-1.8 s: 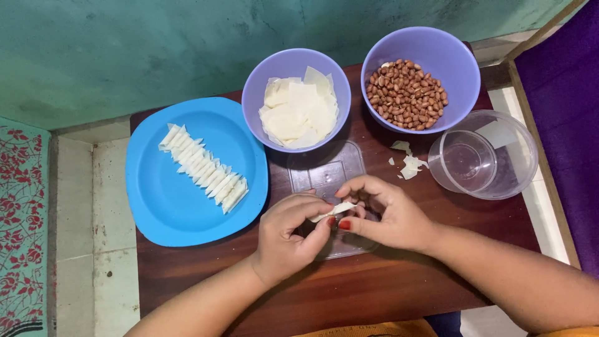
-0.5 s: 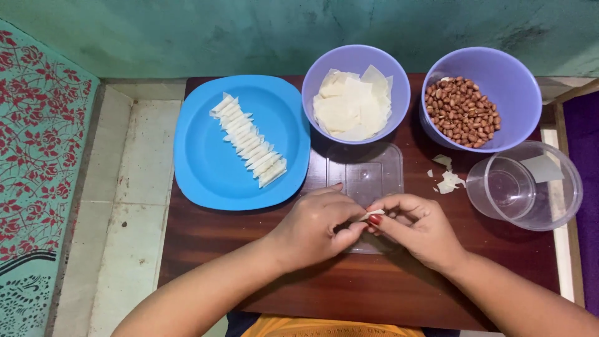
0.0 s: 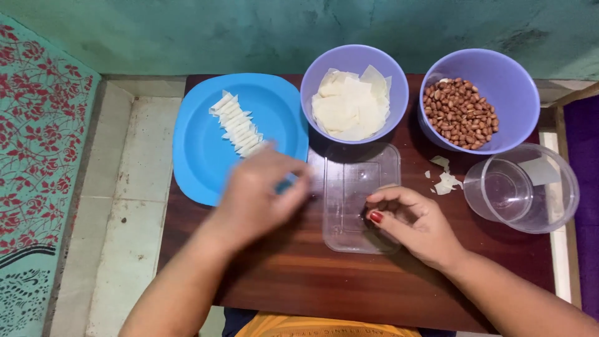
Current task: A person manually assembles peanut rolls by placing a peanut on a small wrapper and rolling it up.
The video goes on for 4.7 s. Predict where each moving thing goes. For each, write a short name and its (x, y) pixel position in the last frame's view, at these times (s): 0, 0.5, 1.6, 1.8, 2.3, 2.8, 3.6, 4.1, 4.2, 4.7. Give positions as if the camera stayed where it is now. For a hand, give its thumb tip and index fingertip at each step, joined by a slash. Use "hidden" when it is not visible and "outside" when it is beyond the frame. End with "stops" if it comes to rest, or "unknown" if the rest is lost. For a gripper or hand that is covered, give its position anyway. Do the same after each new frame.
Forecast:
rolled white peanut roll: hidden hidden (353, 223) (356, 224) (352, 254) (348, 257) (266, 171) stops
left hand: (305, 178)/(311, 175) (256, 168)/(260, 165) (339, 231)/(346, 223) (342, 234)/(348, 225) (339, 258)/(359, 241) (334, 260)/(349, 254) (250, 171)/(250, 161) (257, 173)/(257, 163) stops
right hand: (376, 219)/(370, 202) (369, 218)/(365, 207) (358, 240)/(356, 228) (359, 237)/(356, 230) (354, 253)/(358, 225) (356, 255)/(363, 230) (352, 248)/(358, 224) (353, 248)/(356, 225) (352, 247)/(355, 225) (351, 246)/(352, 228)

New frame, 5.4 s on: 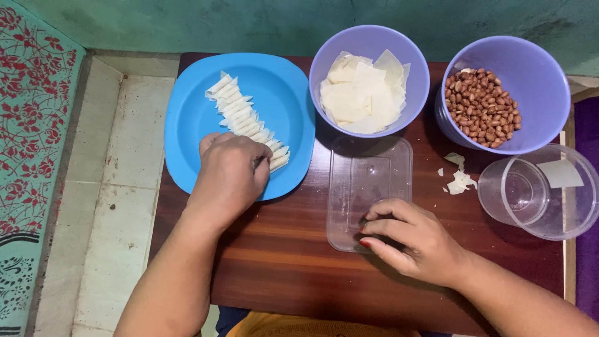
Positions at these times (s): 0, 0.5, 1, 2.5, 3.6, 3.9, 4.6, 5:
left hand: (264, 163)/(269, 159) (264, 164)/(267, 160) (264, 165)/(268, 161) (267, 163)/(269, 161) (298, 159)/(300, 149) (339, 99)/(348, 79) (383, 70)/(380, 63) (385, 79)/(379, 75)
right hand: (368, 243)/(366, 232) (369, 240)/(367, 232) (371, 239)/(368, 233) (371, 236)/(370, 230) (377, 232)/(374, 228) (399, 222)/(381, 207) (394, 224)/(386, 218) (390, 224)/(384, 219)

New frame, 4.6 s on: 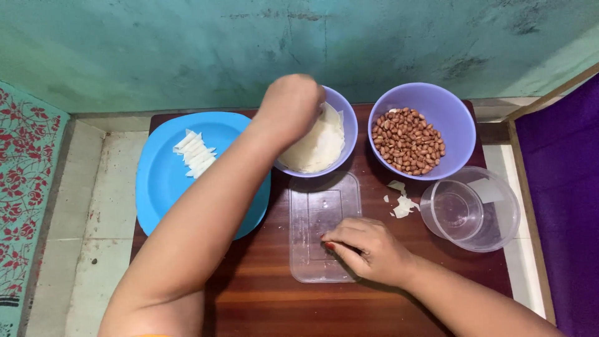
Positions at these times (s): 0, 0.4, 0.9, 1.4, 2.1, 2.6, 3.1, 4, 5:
small white pastry wrapper: hidden hidden (329, 162) (323, 218) stops
left hand: (316, 110)/(314, 104) (323, 116)/(318, 113) (312, 172)/(323, 142) (316, 231)/(316, 228) (327, 282)/(321, 244) (325, 268)/(326, 241) stops
right hand: (335, 246)/(326, 241) (332, 246)/(325, 242) (337, 232)/(327, 228) (345, 212)/(339, 208) (345, 229)/(333, 223) (458, 187)/(451, 171) (396, 152)/(384, 132) (421, 128)/(408, 119) (406, 124)/(397, 115)

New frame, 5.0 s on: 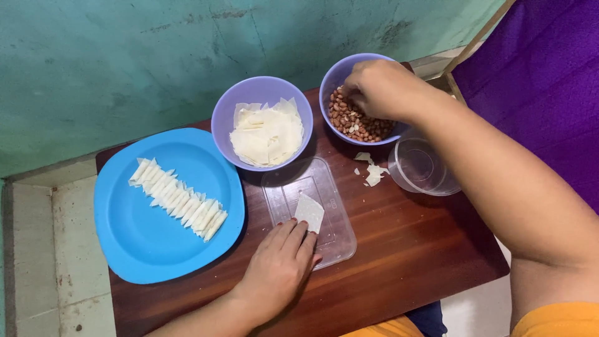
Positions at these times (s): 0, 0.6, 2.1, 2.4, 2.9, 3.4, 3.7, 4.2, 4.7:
left hand: (319, 256)/(313, 231) (318, 254)/(314, 230) (311, 236)/(311, 229) (310, 233)/(310, 228) (308, 232)/(308, 229) (309, 240)/(311, 236) (311, 237)/(313, 231) stops
right hand: (359, 99)/(349, 92) (349, 101)/(344, 91) (320, 230)/(321, 229) (320, 229)/(320, 229) (320, 231)/(319, 228) (320, 230)/(323, 227) (321, 230)/(322, 226) (330, 223)/(320, 221) (330, 221)/(319, 221)

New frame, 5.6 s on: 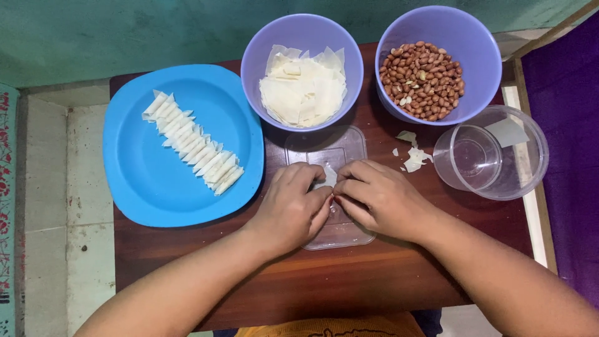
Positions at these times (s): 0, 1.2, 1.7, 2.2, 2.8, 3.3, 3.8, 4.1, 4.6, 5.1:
small white pastry wrapper: (328, 180) (329, 180) (328, 178) (327, 179) (326, 185) (326, 186) stops
right hand: (340, 196)/(342, 194) (353, 190)/(337, 186) (337, 197)/(338, 190) (341, 192)/(338, 187) (340, 196)/(337, 190) (337, 198)/(339, 193) (350, 190)/(336, 185) (340, 200)/(337, 192) stops

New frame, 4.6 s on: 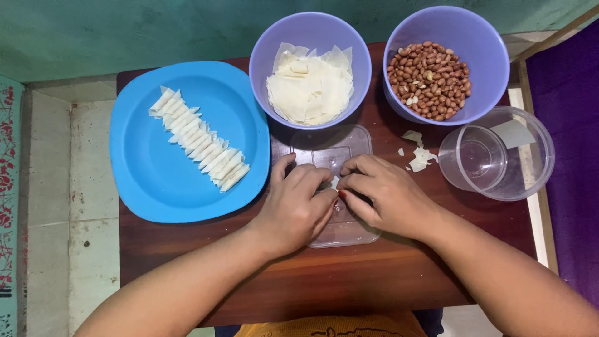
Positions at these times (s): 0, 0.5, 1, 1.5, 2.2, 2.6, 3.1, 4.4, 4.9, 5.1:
small white pastry wrapper: (335, 186) (336, 186) (340, 188) (348, 195) (345, 198) (352, 193) (346, 192) (233, 172) (234, 168) (236, 168)
left hand: (336, 196)/(333, 192) (332, 191)/(332, 186) (334, 192)/(333, 184) (337, 203)/(339, 202) (339, 208)/(340, 182) (343, 202)/(353, 196) (337, 199)/(342, 195) (220, 171)/(224, 166) (226, 172)/(230, 169) (225, 171)/(228, 169)
right hand: (344, 193)/(345, 189) (346, 194)/(343, 186) (351, 182)/(339, 178) (347, 208)/(344, 183) (350, 201)/(347, 195) (343, 200)/(344, 198) (345, 202)/(343, 189) (337, 205)/(334, 200) (334, 208)/(330, 205) (335, 209)/(330, 207)

